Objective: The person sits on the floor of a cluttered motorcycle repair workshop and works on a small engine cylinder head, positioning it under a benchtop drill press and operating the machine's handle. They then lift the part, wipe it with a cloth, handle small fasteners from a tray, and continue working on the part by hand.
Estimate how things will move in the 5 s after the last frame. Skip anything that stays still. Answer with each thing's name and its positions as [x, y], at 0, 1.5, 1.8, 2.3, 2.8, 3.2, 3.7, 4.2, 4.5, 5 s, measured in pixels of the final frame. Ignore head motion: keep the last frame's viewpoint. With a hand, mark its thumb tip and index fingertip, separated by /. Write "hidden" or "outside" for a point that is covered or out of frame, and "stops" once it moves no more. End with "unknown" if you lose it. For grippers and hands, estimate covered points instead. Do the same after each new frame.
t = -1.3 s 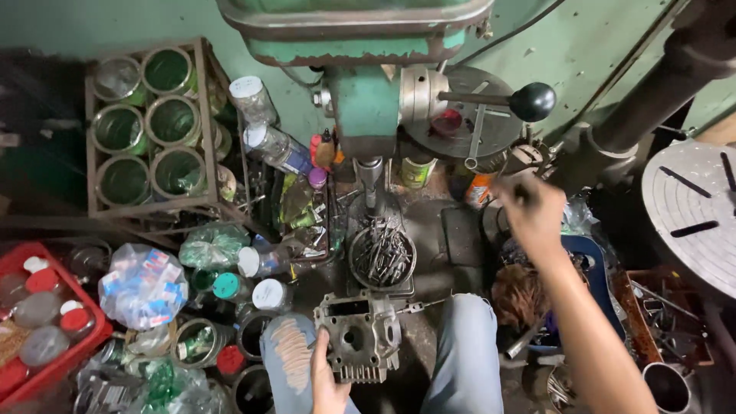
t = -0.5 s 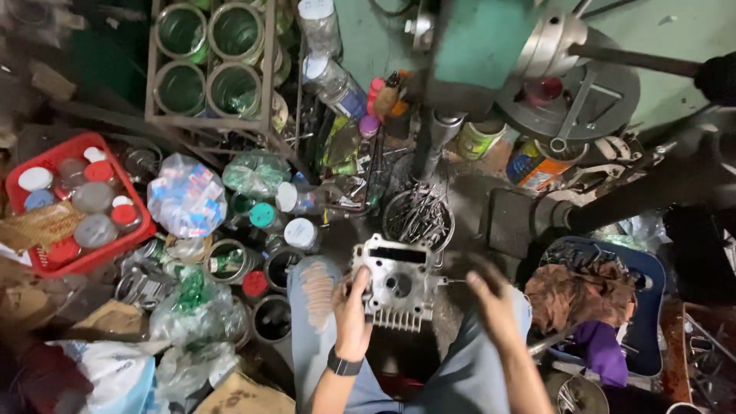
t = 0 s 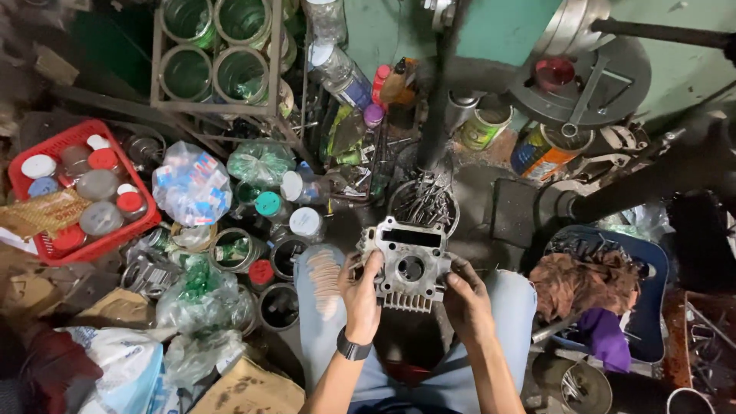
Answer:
aluminium engine cylinder head: [408, 266] [381, 300] [419, 298] [440, 292] [380, 267] [348, 283] [355, 274] [377, 248] [365, 238] [378, 239]
reddish-brown rag: [584, 285] [584, 285] [584, 285] [584, 285] [584, 285] [596, 279] [636, 247] [522, 307] outside [458, 397]
left hand: [374, 257]/[371, 247] [358, 289]/[349, 279] [396, 274]/[394, 259] [417, 256]/[412, 234] [342, 260]/[358, 250] [313, 274]/[324, 256] [313, 272]/[331, 253] [331, 256]/[331, 236] [345, 254]/[312, 228] [358, 260]/[311, 226]
right hand: [453, 276]/[446, 255] [604, 152]/[609, 141] [487, 265]/[487, 238] [487, 303]/[462, 289] [500, 262]/[502, 247] [540, 294]/[559, 306] [647, 230]/[647, 227] [577, 246]/[584, 207] [402, 297]/[414, 256] [391, 304]/[388, 257]

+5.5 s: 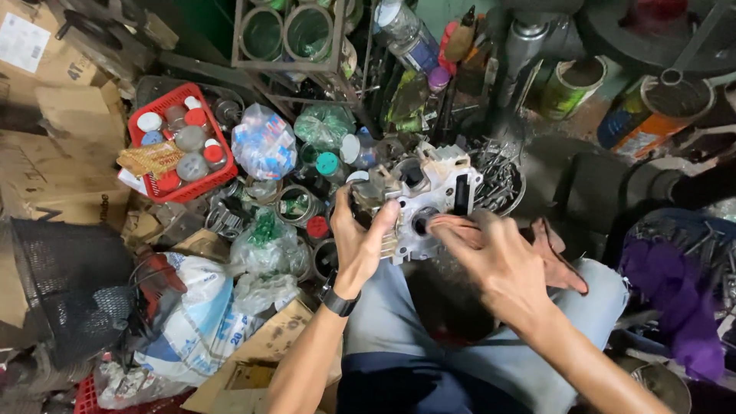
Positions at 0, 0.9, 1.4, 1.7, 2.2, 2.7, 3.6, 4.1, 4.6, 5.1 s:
aluminium engine cylinder head: [419, 204] [419, 199] [430, 210] [416, 209] [408, 206] [415, 219] [427, 211] [430, 205] [457, 254] [440, 281]
reddish-brown rag: [523, 247] [448, 283] [491, 286] [468, 298] [478, 286] [472, 290] [484, 260] [466, 279] hidden hidden
left hand: [393, 207]/[370, 186] [415, 216]/[364, 179] [375, 216]/[365, 184] [357, 218]/[353, 186] [363, 237]/[342, 187] [405, 273]/[336, 201] [437, 260]/[359, 198] [429, 252]/[366, 194] [423, 268]/[387, 217] [446, 258]/[450, 244]
right hand: [475, 261]/[444, 223] [442, 282]/[435, 273] [514, 312]/[509, 306] [494, 303]/[490, 291] [509, 289]/[504, 269] [498, 277]/[490, 268] [439, 289]/[451, 247] [498, 288]/[493, 250] [510, 253]/[483, 239] [475, 266]/[471, 234]

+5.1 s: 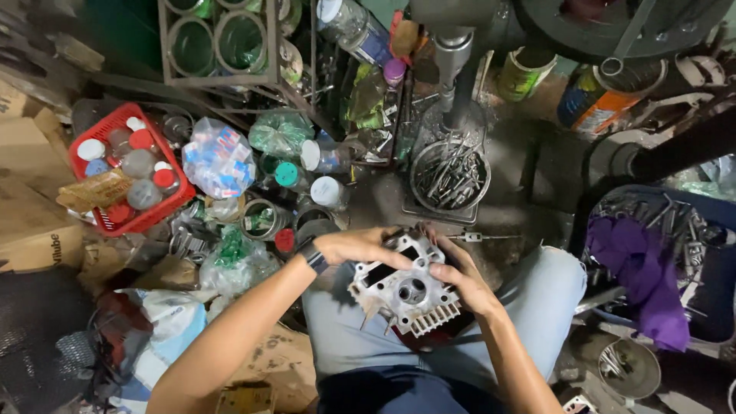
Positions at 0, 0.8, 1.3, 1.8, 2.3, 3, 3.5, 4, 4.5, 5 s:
aluminium engine cylinder head: [407, 286] [294, 268] [219, 259] [267, 236] [301, 237] [300, 223] [303, 227] [267, 246] [274, 245] [350, 224]
reddish-brown rag: hidden [453, 217] [461, 264] [376, 289] [410, 277] [447, 255] [454, 329] [451, 317] [395, 244] [428, 285]
left hand: [406, 265]/[413, 248] [306, 275]/[318, 263] [315, 265]/[311, 232] [335, 254]/[295, 218] [345, 256]/[313, 215] [355, 252]/[302, 212] [332, 257]/[289, 213] [301, 283]/[279, 220] [353, 246]/[315, 216] [377, 220]/[360, 215]
right hand: [439, 267]/[435, 233] [471, 226]/[483, 218] [518, 297]/[506, 231] [374, 299]/[370, 243] [417, 278]/[385, 252] [416, 277]/[385, 242] [457, 304]/[449, 285] [459, 298]/[458, 270] [394, 287]/[381, 232] [447, 283]/[448, 233]

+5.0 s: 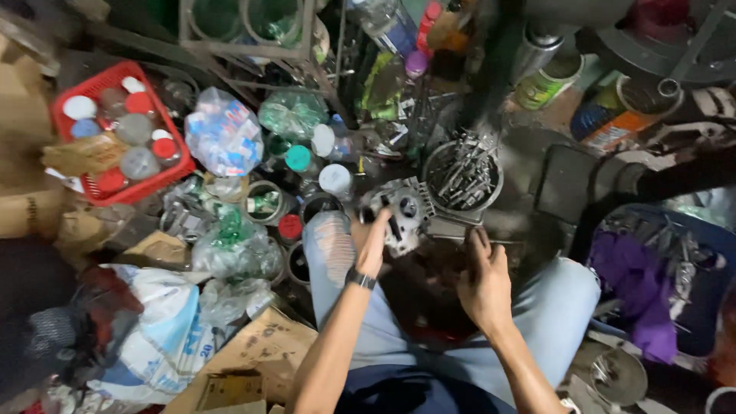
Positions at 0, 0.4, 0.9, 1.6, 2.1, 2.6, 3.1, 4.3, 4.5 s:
aluminium engine cylinder head: [397, 215] [387, 224] [365, 223] [375, 237] [403, 272] [403, 272] [403, 272] hidden hidden
reddish-brown rag: [443, 282] [468, 296] [438, 274] [449, 207] [440, 195] [465, 193] [489, 200] [429, 236] [423, 238]
steel engine valve: hidden [691, 54] [691, 54] [691, 54] [691, 54] [691, 54] [691, 54] [509, 213] [480, 238]
left hand: [389, 211]/[369, 203] [419, 239]/[388, 217] [431, 221]/[418, 212] [420, 175]/[425, 205] [437, 217]/[440, 192] [420, 200]/[423, 201] [436, 181]/[430, 148] [412, 220]/[420, 216] [415, 230]/[420, 223]
right hand: [461, 281]/[468, 231] [487, 299]/[501, 259] [481, 262]/[490, 246] [519, 200]/[532, 190] [444, 188]/[449, 179] [513, 186]/[513, 167] [509, 180]/[507, 157] [592, 152]/[592, 148] [496, 238]/[494, 231]

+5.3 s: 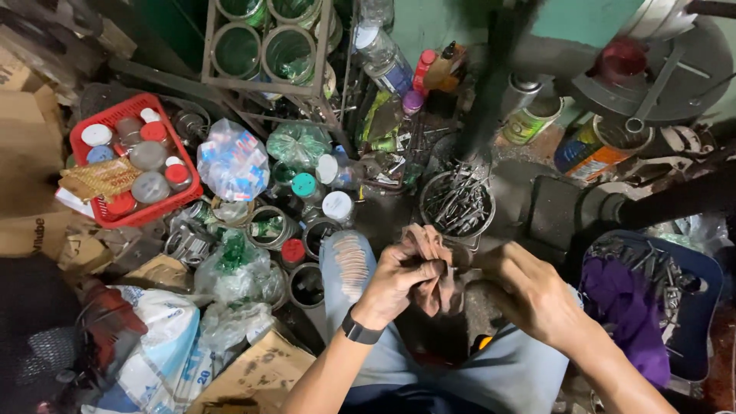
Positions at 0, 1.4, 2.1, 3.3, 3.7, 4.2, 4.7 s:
reddish-brown rag: [429, 268] [452, 268] [452, 282] [456, 289] [448, 294] stops
steel engine valve: [462, 271] [502, 279] [486, 276] [526, 318] [508, 325] [504, 314] [501, 308]
left hand: [440, 268]/[432, 261] [438, 259]/[439, 271] [449, 273]/[449, 264] [438, 271]/[447, 256] [435, 272]/[443, 261] stops
right hand: [492, 292]/[481, 268] [501, 282]/[493, 267] [498, 292]/[483, 270] [504, 312]/[515, 300] [491, 307]/[502, 295] stops

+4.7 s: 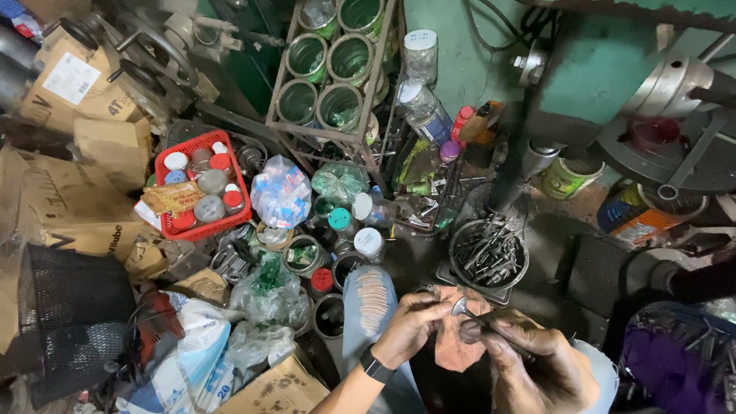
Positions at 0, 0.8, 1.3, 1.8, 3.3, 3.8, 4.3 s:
reddish-brown rag: [460, 330] [449, 318] [453, 325] [461, 327] [450, 322] [456, 323] [471, 318]
steel engine valve: [469, 313] [473, 291] [484, 302] [495, 314] hidden hidden [709, 156]
steel engine valve: [717, 155] [717, 155] [717, 155] [717, 155] hidden hidden [504, 290]
left hand: [447, 306]/[455, 296] [426, 299]/[431, 300] [465, 305]/[470, 315] [456, 299]/[466, 298] [445, 310]/[448, 310] [440, 302]/[450, 309] [455, 301]/[470, 300]
right hand: [490, 332]/[504, 328] [472, 301]/[475, 302] [486, 330]/[481, 300] [531, 339]/[532, 326] [673, 219]/[685, 199] outside [496, 324]/[500, 317]

